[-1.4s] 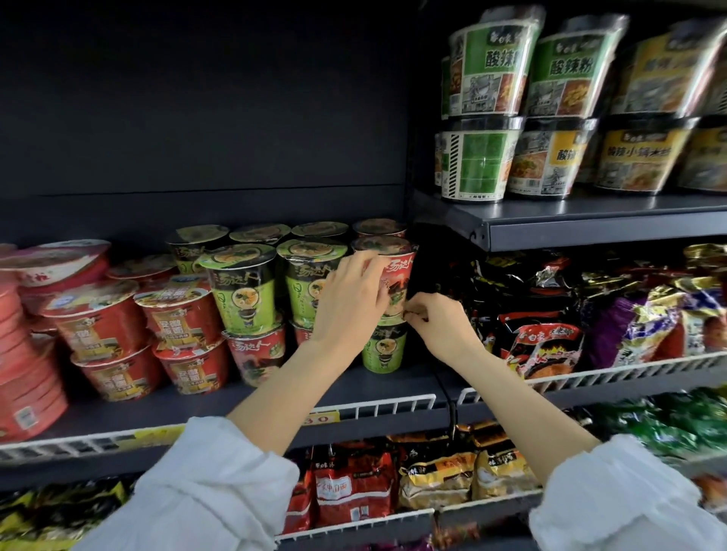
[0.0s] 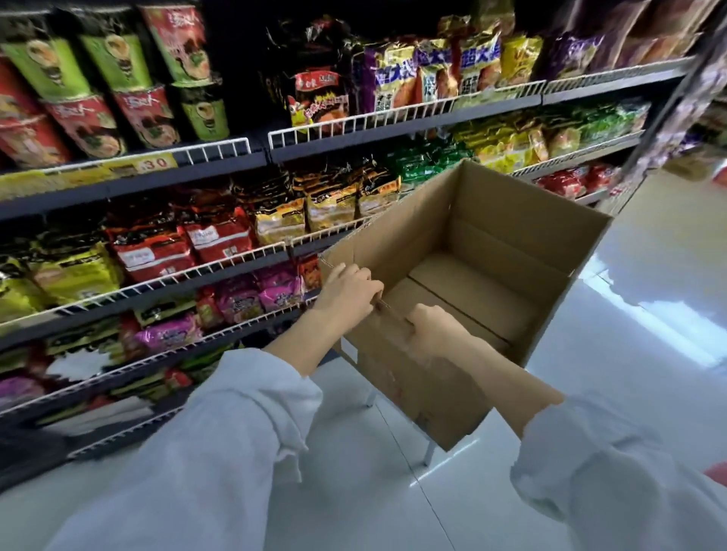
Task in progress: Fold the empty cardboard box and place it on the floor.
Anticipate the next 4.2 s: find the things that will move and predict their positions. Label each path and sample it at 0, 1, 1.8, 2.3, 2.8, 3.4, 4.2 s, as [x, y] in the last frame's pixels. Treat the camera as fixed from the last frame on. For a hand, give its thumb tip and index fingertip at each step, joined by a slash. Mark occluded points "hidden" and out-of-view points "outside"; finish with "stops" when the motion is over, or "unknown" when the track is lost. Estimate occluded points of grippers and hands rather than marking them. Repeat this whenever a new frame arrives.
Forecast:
brown cardboard box: [460, 290] outside hidden hidden hidden hidden hidden
left hand: [372, 298]/[378, 291] outside unknown
right hand: [405, 336]/[410, 335] outside unknown

